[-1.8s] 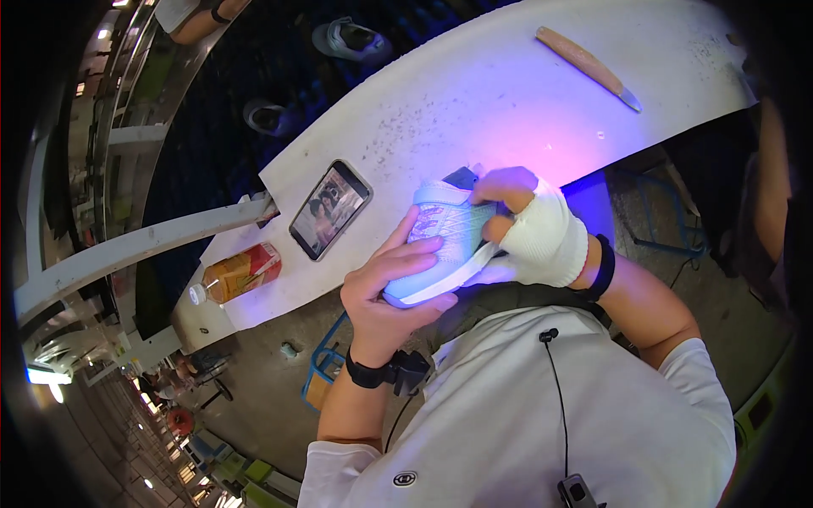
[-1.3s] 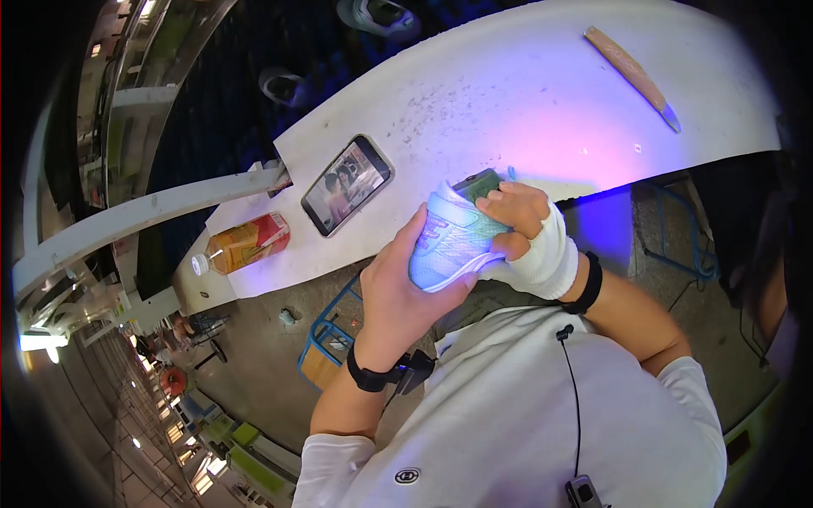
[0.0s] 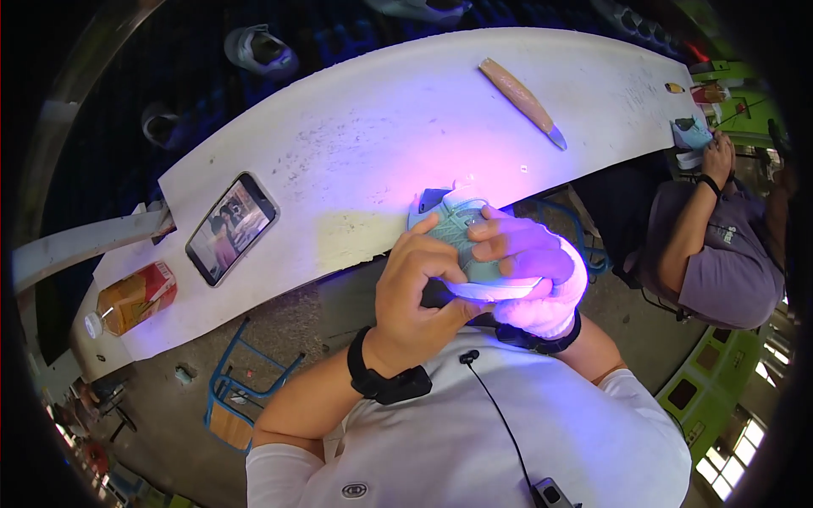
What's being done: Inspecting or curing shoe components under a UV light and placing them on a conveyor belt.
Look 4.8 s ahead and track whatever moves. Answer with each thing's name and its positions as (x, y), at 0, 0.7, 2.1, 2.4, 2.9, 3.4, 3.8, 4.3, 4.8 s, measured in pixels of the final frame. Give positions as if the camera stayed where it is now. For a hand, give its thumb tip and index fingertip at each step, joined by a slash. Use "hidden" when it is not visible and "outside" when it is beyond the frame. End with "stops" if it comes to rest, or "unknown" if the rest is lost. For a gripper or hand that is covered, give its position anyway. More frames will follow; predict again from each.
light blue sneaker with white sole: (467, 241) (437, 222) (441, 239) (327, 250) hidden hidden hidden hidden hidden
white shoe sole: hidden hidden hidden hidden hidden hidden outside (425, 148) (427, 159)
left hand: (488, 301)/(459, 275) (429, 269)/(444, 172) (445, 312)/(439, 223) (339, 304)/(285, 254) unknown
right hand: (483, 317)/(498, 272) (497, 198)/(454, 147) (453, 301)/(475, 183) (416, 231)/(441, 138) (457, 151)/(466, 132) (453, 151)/(462, 138) (445, 148)/(455, 137) (497, 133)/(497, 99) (457, 156)/(460, 123)

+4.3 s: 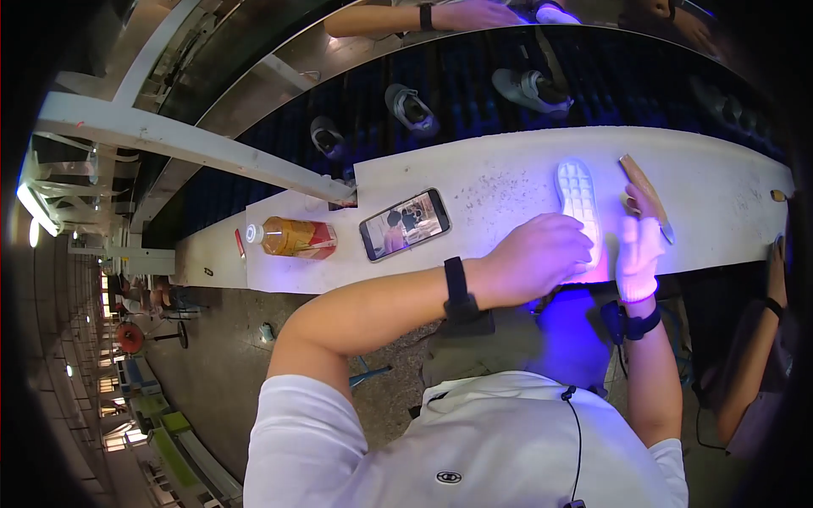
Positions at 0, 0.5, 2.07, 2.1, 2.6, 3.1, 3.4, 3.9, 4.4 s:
light blue sneaker upper: (327, 137) hidden (530, 280) (530, 280) (550, 278) (561, 287) (556, 295) (536, 277) (495, 282)
white shoe sole: (578, 213) (577, 226) (636, 257) (635, 259) (576, 304) (562, 326) (562, 334) (542, 318) (493, 318)
left hand: (575, 270)/(585, 261) (333, 129)/(317, 127) (571, 280)/(562, 247) (573, 282)/(563, 252) (550, 311)/(552, 297) (552, 343)/(530, 319) (553, 349)/(529, 326) (530, 313)/(545, 293) (497, 356)/(502, 291)
right hand: (630, 217)/(636, 190) (599, 231)/(606, 203) (668, 272)/(662, 249) (669, 273)/(664, 250) (585, 319)/(598, 295) (560, 339)/(589, 314) (557, 349)/(589, 325) (531, 328)/(566, 305) (516, 323)/(527, 299)

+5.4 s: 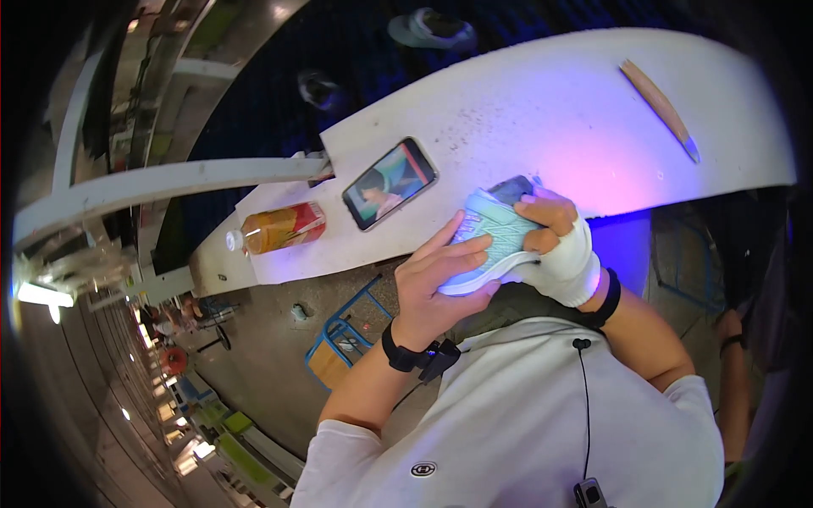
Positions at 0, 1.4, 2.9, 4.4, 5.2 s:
light blue sneaker upper: (489, 232) (589, 227) (516, 142) hidden hidden
white shoe sole: (493, 272) (609, 276) (550, 156) hidden hidden
left hand: (488, 277)/(479, 256) (603, 279)/(577, 252) (559, 179)/(509, 142) unknown
right hand: (506, 261)/(527, 241) (589, 319)/(613, 253) (515, 81)/(517, 101) (669, 43)/outside unknown

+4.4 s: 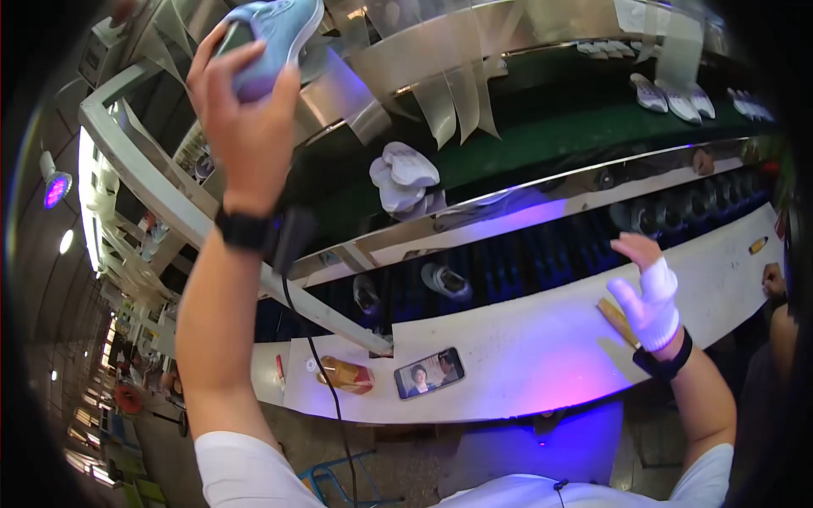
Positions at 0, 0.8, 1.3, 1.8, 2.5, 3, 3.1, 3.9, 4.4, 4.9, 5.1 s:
light blue sneaker upper: (367, 295) (367, 295) (430, 328) (527, 375) (507, 385) (507, 385) (507, 385) (553, 387) (545, 405) (533, 410) (522, 404)
white shoe sole: hidden hidden hidden hidden hidden (512, 221) (573, 310) (561, 415) (548, 429) (547, 432) (524, 431)
left hand: (289, 67)/(259, 42) (411, 258)/(407, 248) (357, 282)/(347, 281) (509, 361)/(523, 347) (543, 429)/(560, 407) (550, 427)/(567, 407) (550, 426)/(566, 408) (553, 408)/(543, 399) (537, 441)/(519, 431) (532, 433)/(539, 419) (494, 420)/(511, 416)
right hand: (611, 285)/(623, 248) (480, 147)/(485, 141) unknown

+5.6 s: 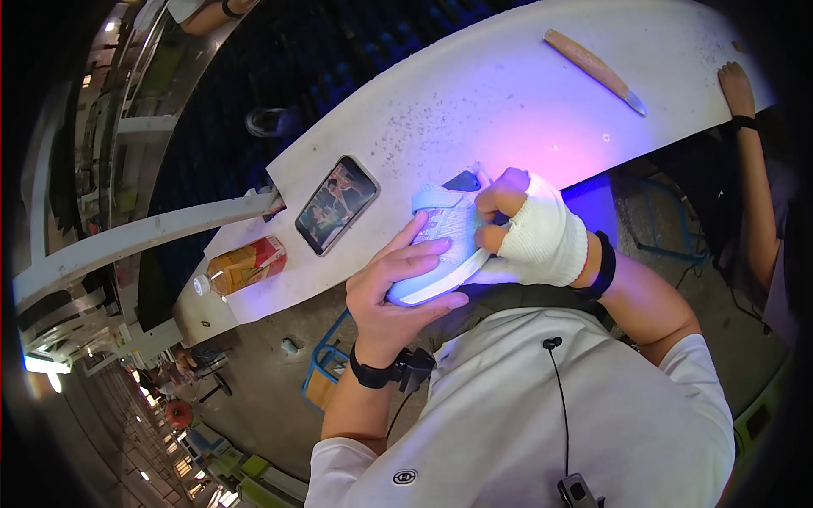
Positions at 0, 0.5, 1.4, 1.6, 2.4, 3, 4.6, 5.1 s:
light blue sneaker upper: (441, 239) (438, 242) (524, 218) (536, 213) (500, 184) (432, 155) hidden hidden
white shoe sole: (455, 277) (454, 271) (552, 269) (571, 260) (534, 176) (454, 145) hidden hidden
left hand: (467, 303)/(433, 261) (453, 281)/(403, 219) (551, 269)/(523, 246) (563, 259)/(534, 252) (506, 226)/(496, 142) (480, 182)/(430, 148) (235, 104)/(211, 110) (263, 124)/(254, 149)
right hand: (487, 262)/(497, 238) (469, 256)/(479, 241) (539, 318)/(542, 242) (557, 312)/(564, 227) (554, 147)/(532, 115) (430, 79)/(428, 92) unknown

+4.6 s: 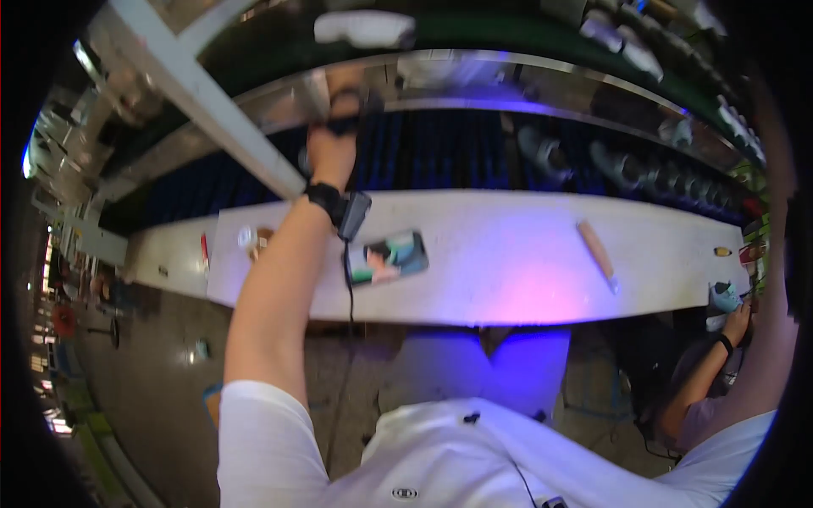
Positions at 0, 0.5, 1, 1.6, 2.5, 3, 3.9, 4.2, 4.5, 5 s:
light blue sneaker upper: hidden hidden (413, 160) (520, 281) (540, 299) (533, 304) (507, 325) (499, 315) (467, 318) (450, 323)
white shoe sole: hidden hidden hidden hidden (591, 307) (545, 333) (519, 353) (512, 348) (475, 348) (463, 347)
left hand: (353, 129)/(330, 115) (330, 156)/(305, 169) (405, 153)/(408, 149) (517, 307)/(526, 276) (552, 322)/(550, 286) (520, 336)/(528, 325) (506, 364)/(483, 343) (494, 341)/(505, 327) (478, 365)/(480, 324) (450, 358)/(454, 328)

